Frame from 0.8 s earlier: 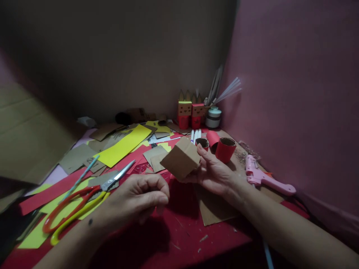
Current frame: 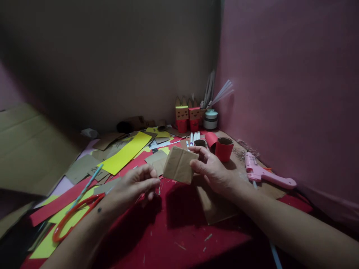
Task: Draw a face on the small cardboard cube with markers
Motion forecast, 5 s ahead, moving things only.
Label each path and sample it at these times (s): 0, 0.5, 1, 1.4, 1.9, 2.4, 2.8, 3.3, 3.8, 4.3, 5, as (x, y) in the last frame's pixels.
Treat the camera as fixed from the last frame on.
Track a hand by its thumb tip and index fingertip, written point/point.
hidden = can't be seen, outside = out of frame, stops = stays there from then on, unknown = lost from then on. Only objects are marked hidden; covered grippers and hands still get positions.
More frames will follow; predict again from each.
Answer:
small cardboard cube: (179, 165) (177, 175) (176, 177) (177, 180) (178, 183) (178, 185) (178, 185) (179, 186) (179, 183) stops
left hand: (163, 179)/(156, 183) (156, 171)/(156, 183) (160, 176)/(161, 183) (158, 174)/(160, 177) (158, 177)/(161, 183) (159, 177)/(161, 183) (160, 178)/(162, 183) (158, 178)/(162, 182) (162, 178)/(166, 181) (154, 173)/(158, 174) (147, 166)/(147, 180)
right hand: (187, 161)/(188, 150) (179, 177)/(185, 155) (179, 185)/(183, 159) (179, 179)/(184, 158) (180, 182)/(183, 160) (180, 182)/(183, 161) (180, 183)/(183, 159) (182, 181)/(183, 158) (181, 183)/(187, 156) (181, 184)/(188, 157) (181, 175)/(187, 159)

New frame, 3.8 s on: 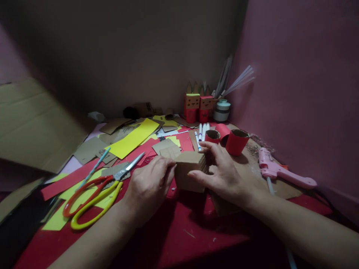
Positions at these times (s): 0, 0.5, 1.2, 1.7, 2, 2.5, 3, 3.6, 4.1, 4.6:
small cardboard cube: (190, 171) (190, 171) (191, 171) (191, 173) (190, 173) (189, 169) (189, 162) (187, 167) (188, 164) hidden
left hand: (173, 164)/(177, 168) (165, 159)/(169, 160) (158, 151)/(158, 165) (174, 166)/(176, 170) (166, 161)/(168, 165) (167, 156)/(161, 165) (169, 153)/(164, 155) (160, 149)/(157, 161) (157, 149)/(158, 152) (156, 148)/(153, 158)
right hand: (191, 171)/(198, 145) (193, 172)/(199, 145) (193, 163)/(198, 148) (192, 172)/(196, 147) (196, 171)/(197, 146) (191, 168)/(197, 145) (194, 172)/(199, 142) (194, 180)/(196, 143) (199, 154)/(195, 145) unknown

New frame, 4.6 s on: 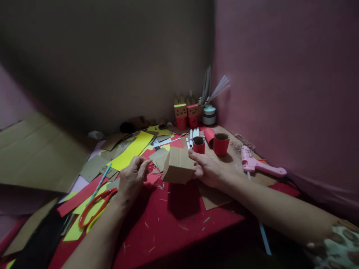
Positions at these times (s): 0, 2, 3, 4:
small cardboard cube: hidden (182, 164) (180, 167) (170, 180)
left hand: (150, 160)/(149, 169) (184, 180)/(181, 188) (152, 246)/(156, 266) (143, 190)/(143, 183)

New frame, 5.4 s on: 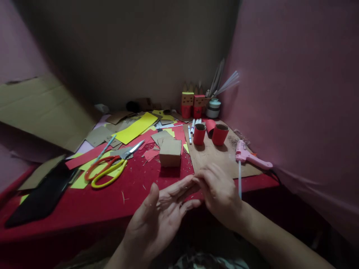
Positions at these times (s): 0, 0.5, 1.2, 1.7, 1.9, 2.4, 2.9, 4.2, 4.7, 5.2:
left hand: (158, 180)/(193, 178) (167, 180)/(196, 176) (157, 180)/(191, 174) (156, 191)/(187, 178) (159, 195)/(188, 178) (153, 191)/(180, 175) (176, 205)/(187, 203) (173, 221)/(173, 232) (156, 198)/(161, 204) (140, 170)/(145, 169)
right hand: (200, 174)/(196, 182) (195, 187)/(191, 193) (189, 191)/(184, 194) (185, 197)/(181, 208) (186, 194)/(180, 195) (179, 201)/(180, 209) (180, 202)/(180, 210) (169, 227)/(185, 232) (176, 252)/(194, 241) (206, 96)/(218, 120)

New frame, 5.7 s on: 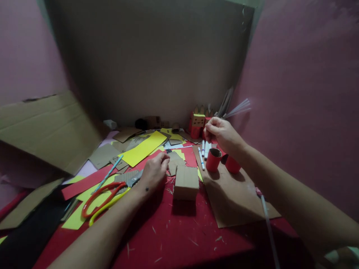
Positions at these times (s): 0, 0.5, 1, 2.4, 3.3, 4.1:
left hand: (173, 156)/(171, 160) (169, 159)/(172, 161) (175, 173)/(178, 170) (166, 158)/(161, 166) (166, 163)/(164, 169) (159, 159)/(162, 157)
right hand: (202, 126)/(209, 130) (171, 156)/(176, 167) (178, 166)/(182, 173) (227, 149)/(233, 158) (209, 170)/(201, 167) (220, 152)/(225, 163)

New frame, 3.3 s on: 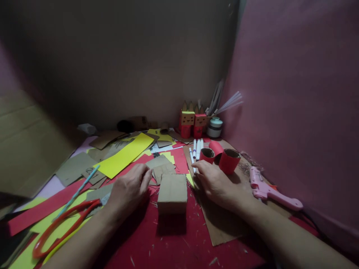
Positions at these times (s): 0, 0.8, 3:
left hand: (150, 172)/(148, 179) (141, 168)/(146, 165) (150, 187)/(154, 180)
right hand: (201, 176)/(191, 172) (210, 156)/(217, 168) (221, 90)/(223, 87)

